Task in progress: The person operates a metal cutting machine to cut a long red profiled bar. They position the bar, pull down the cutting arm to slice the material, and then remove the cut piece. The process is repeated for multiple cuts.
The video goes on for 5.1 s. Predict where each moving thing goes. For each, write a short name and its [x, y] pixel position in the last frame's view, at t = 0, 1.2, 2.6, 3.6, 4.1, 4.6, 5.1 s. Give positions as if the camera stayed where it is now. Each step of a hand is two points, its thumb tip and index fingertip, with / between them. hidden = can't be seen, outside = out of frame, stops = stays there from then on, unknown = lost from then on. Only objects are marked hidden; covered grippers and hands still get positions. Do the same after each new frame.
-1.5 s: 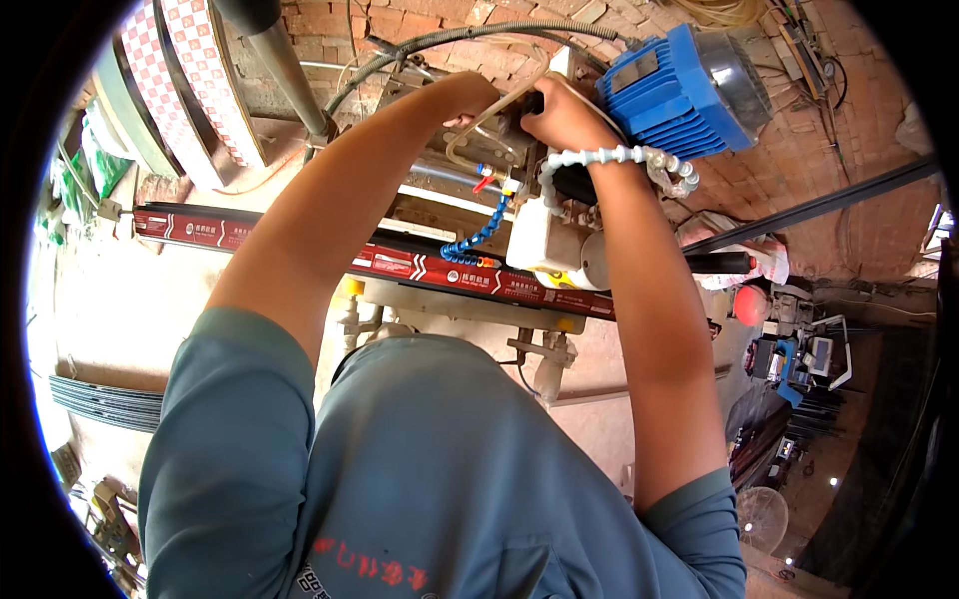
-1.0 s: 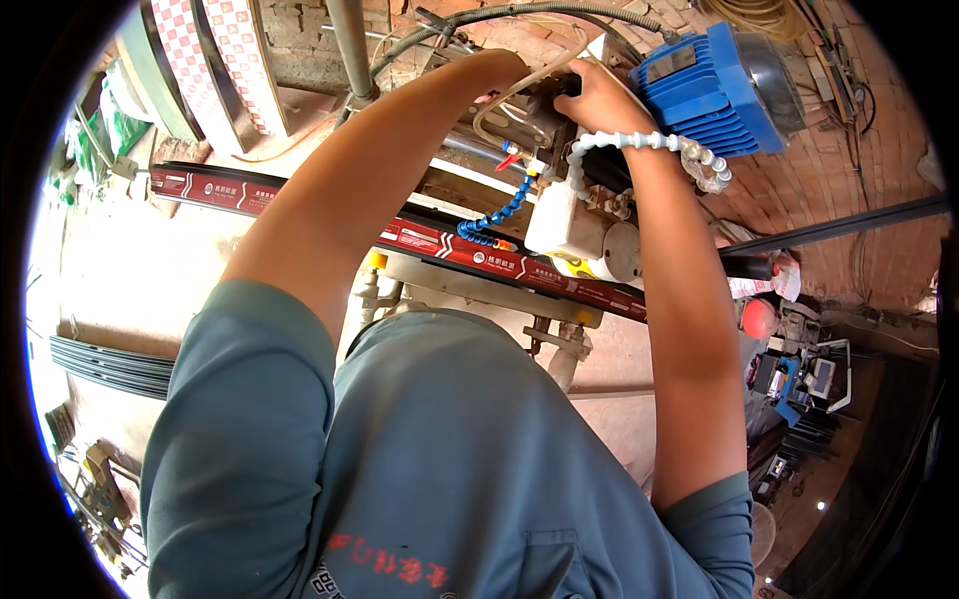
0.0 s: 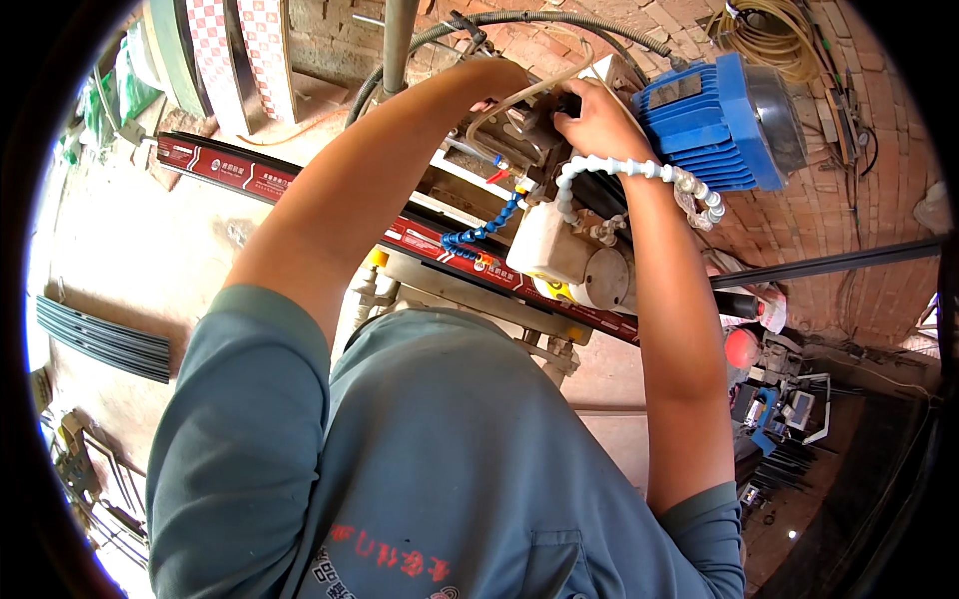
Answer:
short black profile piece: [598, 195] [598, 195] [598, 195] [571, 193] [606, 205] [606, 205] [617, 210]
cutting machine head with blue motor: [701, 126] [701, 126] [701, 126] [709, 126] [717, 125] [722, 145] [722, 144]
left hand: [514, 96]/[504, 107] [537, 82]/[504, 107] [530, 96]/[519, 105] [488, 52]/[489, 76] unknown
right hand: [555, 120]/[564, 93] [552, 117]/[554, 94] [548, 121]/[549, 91] [597, 208]/[580, 179] [775, 317]/[778, 285] [728, 267]/[721, 259] [651, 240]/[657, 231]

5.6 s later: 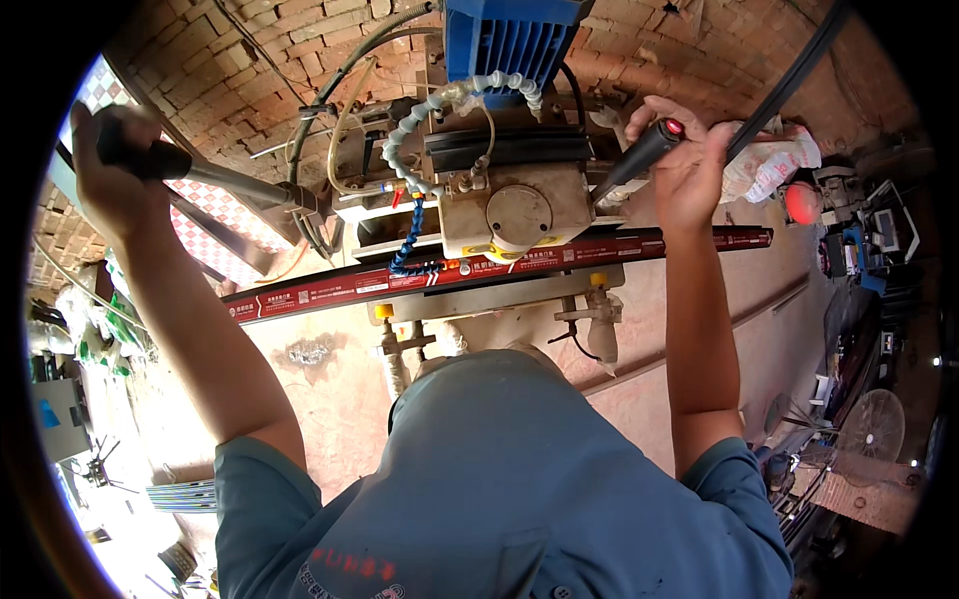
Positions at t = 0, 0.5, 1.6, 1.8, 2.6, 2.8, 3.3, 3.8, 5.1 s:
long metal lever with black grip: [138, 150] [138, 258] [138, 246] [138, 247] [138, 248] [138, 249] [141, 254] stops
right hand: [719, 122]/[652, 102] [671, 89]/[634, 121] [671, 89]/[632, 120] [670, 85]/[630, 118] [673, 88]/[636, 121] [672, 87]/[634, 121] [668, 87]/[632, 120] stops

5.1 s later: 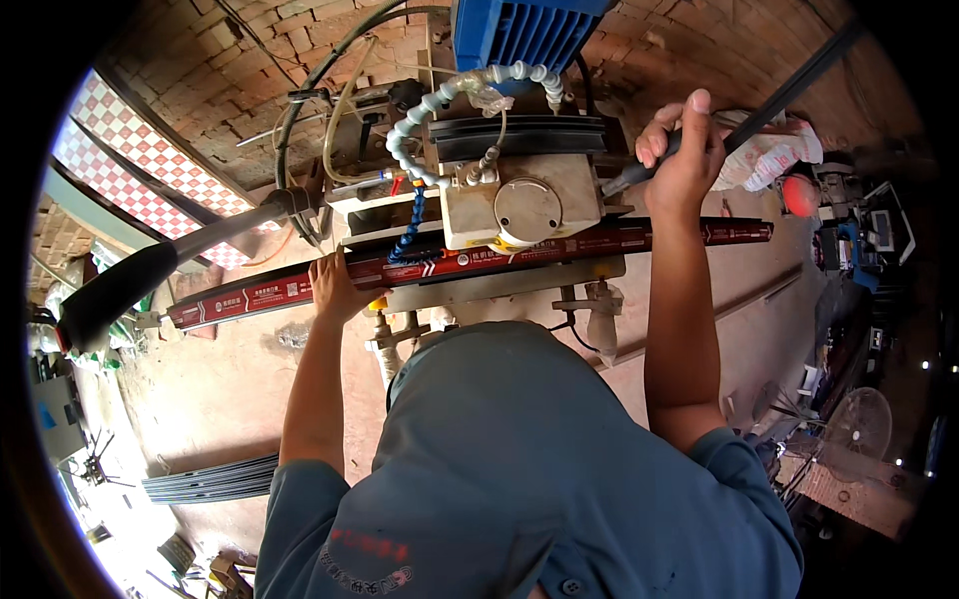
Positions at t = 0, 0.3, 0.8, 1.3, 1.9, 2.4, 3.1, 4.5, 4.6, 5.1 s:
cutting machine head with blue motor: [524, 30] [524, 34] [526, 32] [520, 52] [520, 52] [520, 52] [515, 71] stops
right hand: [703, 99]/[664, 122] [703, 94]/[665, 122] [709, 96]/[664, 119] [664, 234]/[658, 244] [621, 236]/[625, 243] [647, 198]/[638, 209] [660, 84]/[661, 105] stops

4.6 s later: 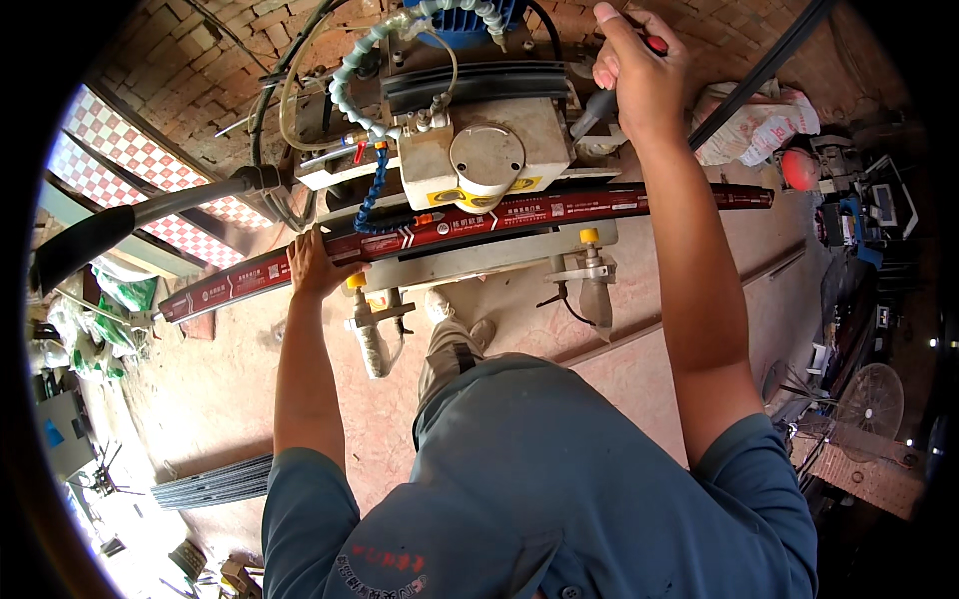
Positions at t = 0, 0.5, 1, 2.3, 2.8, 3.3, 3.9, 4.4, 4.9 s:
cutting machine head with blue motor: [462, 18] [460, 21] [452, 27] [446, 25] stops
right hand: [605, 8]/[610, 27] [610, 10]/[615, 26] [604, 2]/[610, 21] outside/[596, 18] outside/[600, 19] outside/[593, 20] stops

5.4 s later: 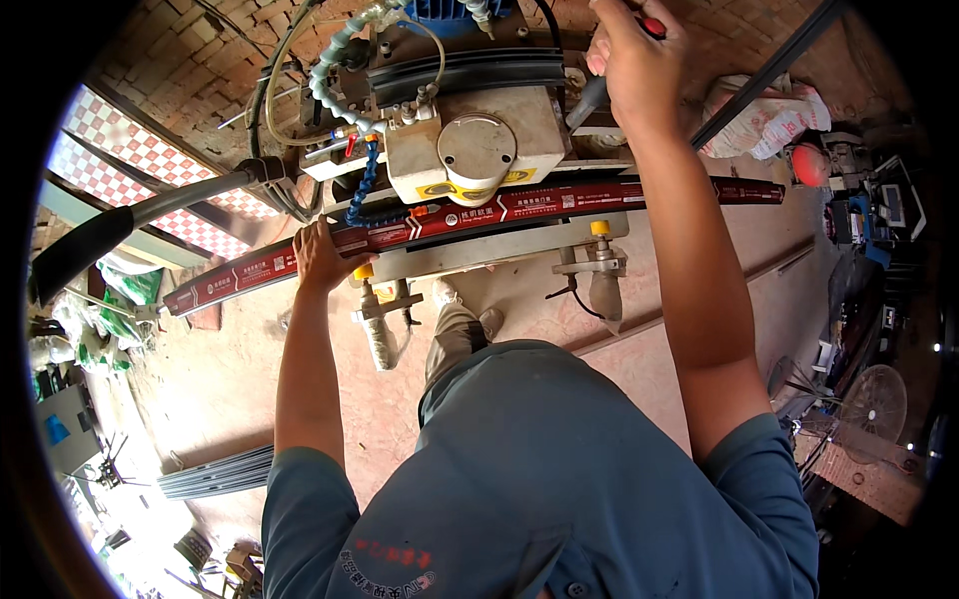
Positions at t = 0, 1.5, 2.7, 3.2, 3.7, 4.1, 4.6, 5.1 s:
short black handle with red button: [617, 63] [637, 75] [618, 55] stops
cutting machine head with blue motor: [453, 12] [469, 9] [448, 22] outside outside outside outside [436, 3]
left hand: [373, 258]/[323, 215] [370, 256]/[323, 217] [362, 241]/[324, 216] [347, 232]/[325, 221] [350, 249]/[325, 222] [355, 244]/[319, 219] stops
right hand: outside/[603, 5] outside/[619, 15] [577, 14]/[584, 34] [612, 253]/[644, 247] [590, 281]/[600, 280] [596, 276]/[603, 277] [598, 278]/[604, 278] [602, 272]/[609, 277]

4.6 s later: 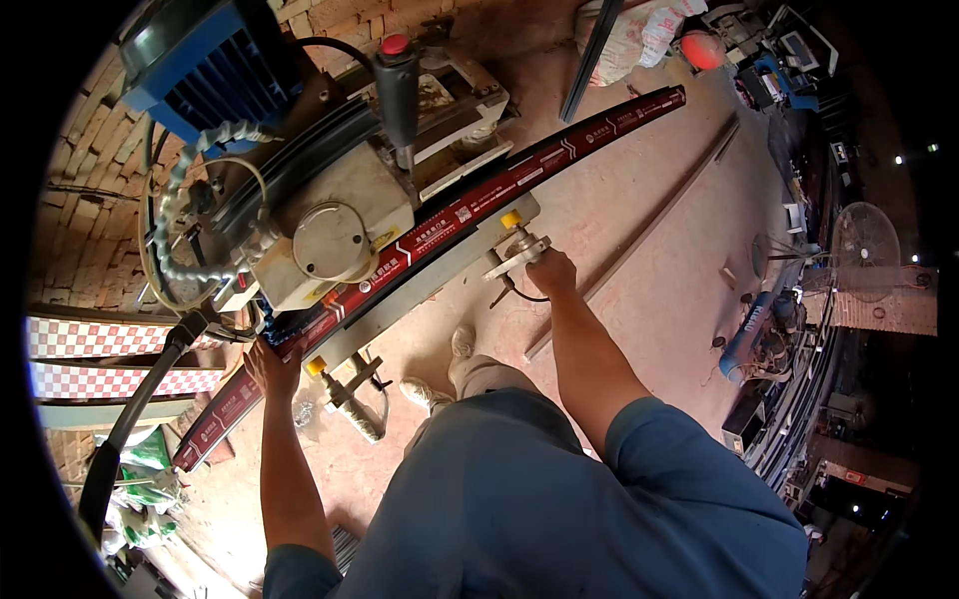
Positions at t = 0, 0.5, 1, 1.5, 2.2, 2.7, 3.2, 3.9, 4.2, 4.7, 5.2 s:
short black profile piece: [297, 159] [297, 159] [297, 159] [297, 159] [297, 159] [297, 159] [297, 159] [297, 159] [292, 166] [411, 117] [549, 245]
cutting machine head with blue motor: [217, 75] [238, 99] [278, 102] [270, 99] [244, 119] [226, 92] [229, 76] stops
left hand: [303, 343]/[260, 333] [306, 340]/[260, 331] [367, 385]/[324, 401] [358, 397]/[352, 400] [353, 402]/[349, 405] [352, 399]/[347, 401] [358, 391]/[346, 397] [377, 397]/[356, 394] [409, 361]/[394, 353] [450, 329]/[445, 317] [526, 232]/[524, 238]
right hand: [534, 264]/[540, 260] [536, 255]/[545, 256] [534, 255]/[544, 253] [535, 259]/[546, 257] [529, 261]/[539, 258] [527, 260]/[538, 258] [528, 255]/[538, 254] [488, 156]/[482, 154] [360, 106]/[361, 99] [495, 91]/[488, 84] [593, 245]/[584, 224]

